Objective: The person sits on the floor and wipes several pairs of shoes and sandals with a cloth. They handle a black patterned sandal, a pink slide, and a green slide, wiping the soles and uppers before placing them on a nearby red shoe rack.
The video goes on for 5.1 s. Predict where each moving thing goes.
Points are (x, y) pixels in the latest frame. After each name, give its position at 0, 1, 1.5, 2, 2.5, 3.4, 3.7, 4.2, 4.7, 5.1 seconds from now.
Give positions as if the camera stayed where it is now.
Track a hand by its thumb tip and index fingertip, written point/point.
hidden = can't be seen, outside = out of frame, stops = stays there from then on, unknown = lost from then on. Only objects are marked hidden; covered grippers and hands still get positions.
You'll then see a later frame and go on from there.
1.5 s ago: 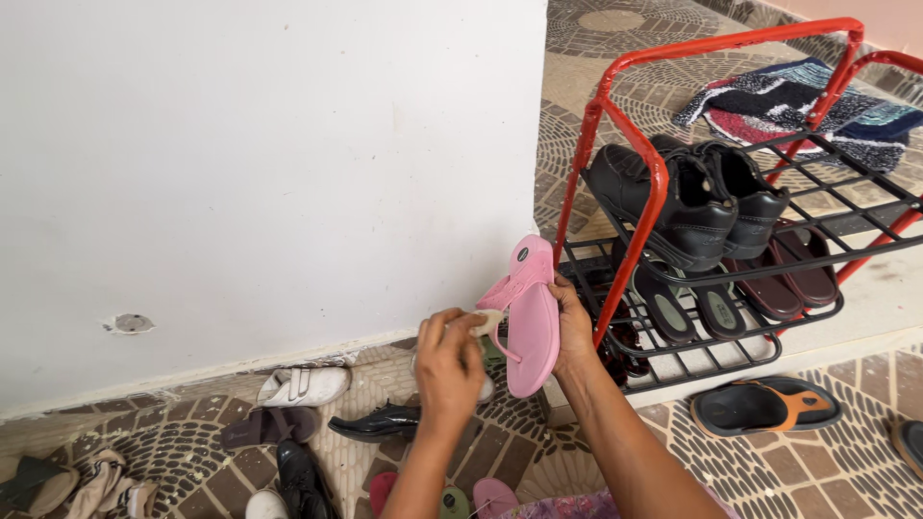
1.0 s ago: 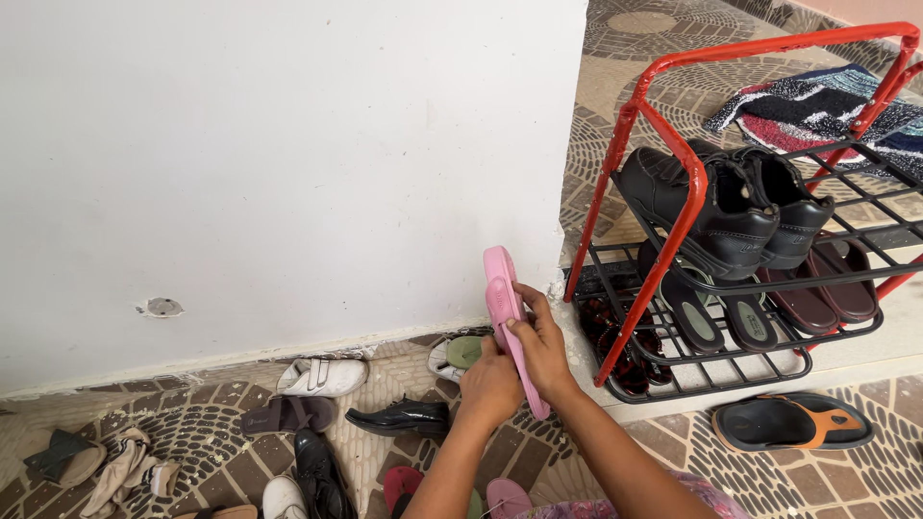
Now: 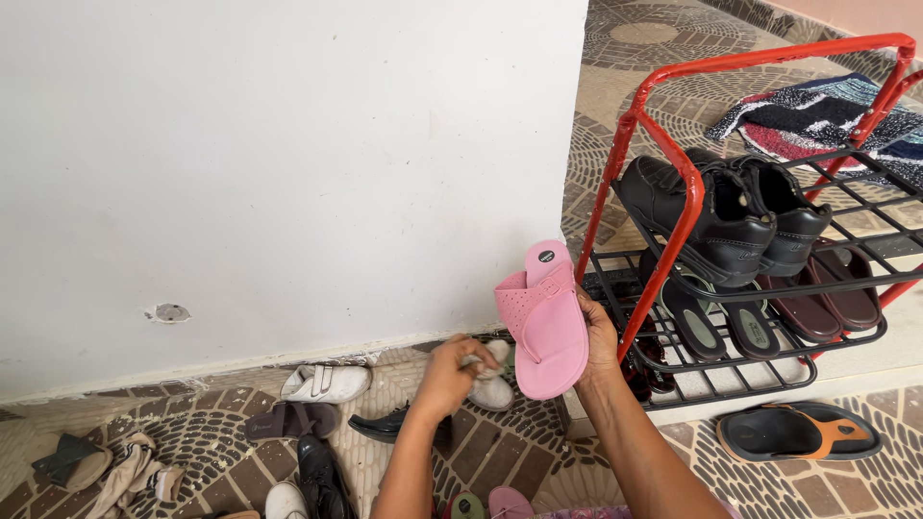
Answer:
pink flip-flop: (545, 320) (565, 315) (555, 297) (524, 343) (507, 371) (498, 282) (541, 296) (536, 302) (505, 375) (661, 415)
small beige wiping cloth: (485, 359) (501, 396) (545, 336) (451, 336) (412, 330) (492, 380) (452, 364) (469, 365) stops
left hand: (485, 362)/(494, 357) (493, 387)/(513, 378) (543, 369)/(546, 327) (435, 347)/(451, 326) (441, 328)/(439, 313) (481, 384)/(487, 364) (443, 373)/(444, 361) (461, 366)/(457, 362) (471, 376)/(464, 365) (471, 382)/(463, 368)
right hand: (574, 297)/(558, 278) (588, 292)/(597, 283) (560, 303)/(577, 284) (540, 304)/(525, 301) (530, 345)/(508, 337) (528, 315)/(543, 290) (548, 347)/(585, 301) (539, 366)/(566, 334) (518, 405)/(534, 379) (690, 445)/(682, 410)

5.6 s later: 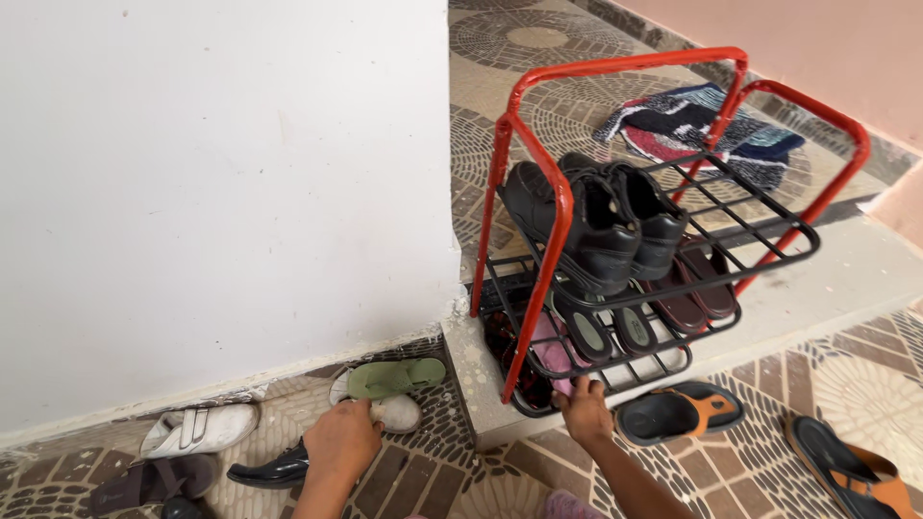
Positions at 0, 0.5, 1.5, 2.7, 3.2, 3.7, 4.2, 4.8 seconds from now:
pink flip-flop: (552, 350) (526, 347) stops
small beige wiping cloth: (378, 412) (360, 409) (227, 426) (271, 434) (279, 436) (318, 439) (325, 430) (334, 428)
light green flip-flop: outside outside outside (384, 361) stops
red flip-flop with dark sole: outside outside outside outside outside (357, 485) (313, 402) (313, 402)
red flip-flop with dark sole: hidden hidden outside outside outside outside (313, 492) (312, 447)
left hand: (380, 424)/(366, 412) (363, 424)/(349, 415) (262, 440)/(251, 436) (269, 445)/(256, 441) (274, 454)/(263, 446) (303, 457)/(300, 445) (312, 447)/(308, 437) (324, 444)/(314, 434)
right hand: (556, 392)/(579, 371) (528, 418)/(542, 391) outside (389, 442)/(368, 429) outside (384, 506)/(381, 498) outside (377, 453)/(378, 422)

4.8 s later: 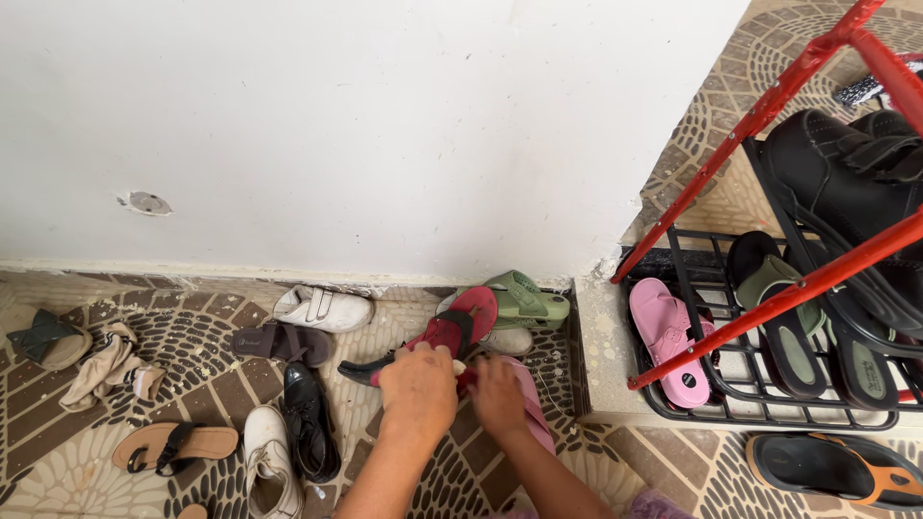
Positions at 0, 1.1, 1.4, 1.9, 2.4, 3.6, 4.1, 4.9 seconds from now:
pink flip-flop: (531, 405) (599, 394) (602, 415) (583, 407) (587, 462) (559, 412) (612, 377) (638, 371)
small beige wiping cloth: (457, 366) (467, 349) (457, 353) (472, 310) (533, 359) (455, 310) (556, 333) (561, 364)
red flip-flop with dark sole: (425, 371) (431, 467) stops
left hand: (444, 379)/(436, 365) (484, 378)/(484, 368) (498, 385)/(490, 370) (461, 319)/(450, 286) (525, 371)/(538, 356) (460, 310)/(455, 286) (547, 349)/(564, 319) (555, 364)/(543, 343)
right hand: (473, 390)/(482, 360) (590, 426)/(620, 420) (596, 431)/(623, 433) (612, 422)/(644, 377) (601, 457)/(587, 411) (599, 426)/(611, 368) (631, 383)/(612, 372) (643, 357)/(625, 353)

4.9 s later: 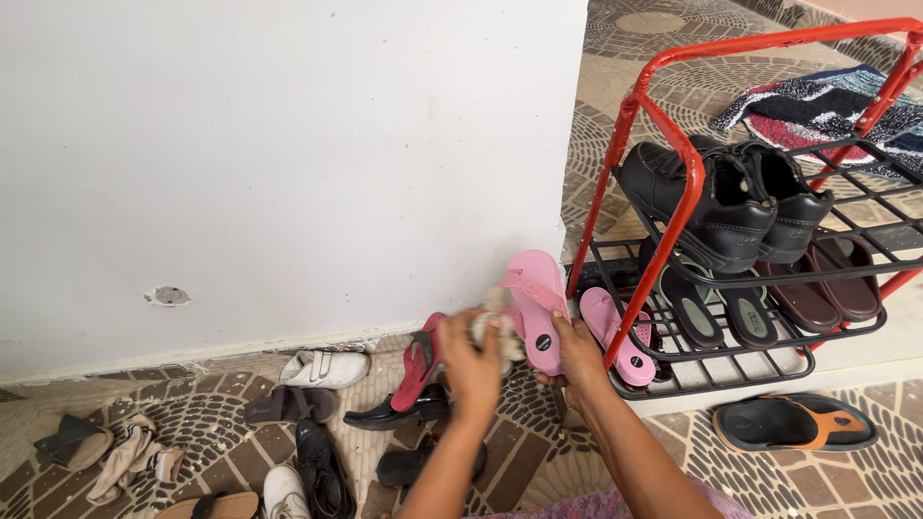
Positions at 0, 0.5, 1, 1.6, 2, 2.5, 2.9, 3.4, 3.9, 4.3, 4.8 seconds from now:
pink flip-flop: (537, 308) (488, 317) (515, 303) (535, 301) (516, 294) (507, 312) (495, 305) (496, 344) (477, 345) (511, 305) (504, 295)
small beige wiping cloth: (496, 326) (466, 282) (520, 323) (536, 348) (445, 300) (492, 289) (485, 300) (478, 312) (395, 308) (459, 296) (429, 298)
left hand: (492, 326)/(481, 315) (479, 321)/(473, 282) (536, 350)/(536, 315) (539, 390)/(554, 353) (435, 332)/(438, 298) (472, 333)/(493, 294) (502, 329)/(519, 299) (469, 327)/(479, 303) (390, 304)/(390, 285) (463, 311)/(466, 290) (423, 305)/(416, 288)
right hand: (556, 314)/(550, 320) (510, 330)/(504, 330) (560, 322)/(534, 326) (571, 314)/(550, 320) (544, 306)/(539, 305) (524, 324)/(522, 313) (536, 314)/(516, 326) (519, 338)/(507, 340) (529, 328)/(508, 342) (576, 300)/(531, 319) (568, 302)/(516, 313)

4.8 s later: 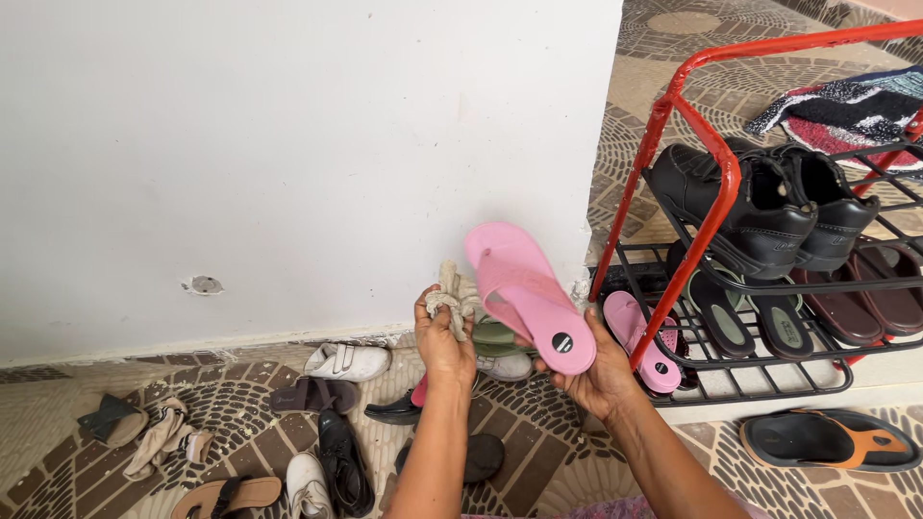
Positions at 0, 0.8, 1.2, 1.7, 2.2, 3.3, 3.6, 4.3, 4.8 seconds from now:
pink flip-flop: (528, 296) (560, 322) (576, 315) (569, 308) (548, 315) (555, 293) (583, 404) (751, 388) (678, 330)
small beige wiping cloth: (453, 297) (541, 325) (521, 318) (570, 346) (557, 343) (493, 334) (487, 345) (490, 350) (502, 342)
left hand: (447, 303)/(440, 286) (538, 346)/(547, 327) (518, 333)/(523, 309) (567, 367)/(578, 343) (543, 357)/(550, 329) (485, 340)/(485, 326) (478, 350)/(483, 334) (478, 356)/(483, 339) (487, 350)/(494, 334)
right hand: (592, 305)/(538, 314) (586, 310)/(567, 309) (590, 315)/(580, 314) (586, 328)/(566, 328) (584, 313)/(551, 321) (558, 353)/(602, 302) (595, 448)/(607, 405) (766, 429)/(806, 387) (663, 354)/(685, 346)

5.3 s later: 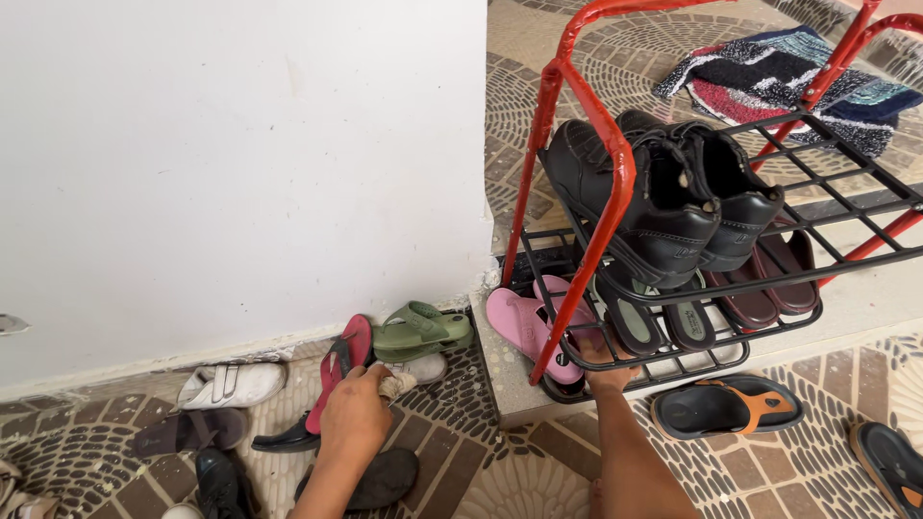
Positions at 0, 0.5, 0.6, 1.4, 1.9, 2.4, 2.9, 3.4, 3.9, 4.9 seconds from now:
pink flip-flop: (531, 334) (528, 334) (531, 333) (558, 329) stops
pink flip-flop: (571, 317) (594, 326) stops
small beige wiping cloth: (395, 382) (385, 390) (382, 392) (356, 389) (301, 374) (293, 380) (271, 400) (356, 387) (376, 387) (333, 364)
light green flip-flop: (421, 327) (421, 327) (421, 327) (421, 327) (421, 327) (421, 327) (420, 339) (416, 294) (478, 367) (415, 384)
left hand: (370, 399)/(384, 373) (362, 403)/(374, 378) (359, 404)/(371, 379) (334, 403)/(343, 376) (288, 398)/(290, 369) (284, 408)/(285, 376) (262, 431)/(262, 405) (343, 404)/(341, 390) (359, 402)/(361, 378) (352, 358)/(330, 348)
right hand: (580, 339)/(599, 329) (553, 384)/(570, 362) (550, 384)/(571, 363) (515, 421)/(525, 427) (425, 407)/(420, 365) (435, 387)/(422, 347) (432, 372)/(432, 358) (435, 326)/(438, 304) (483, 405)/(511, 370) (509, 351)/(456, 387)

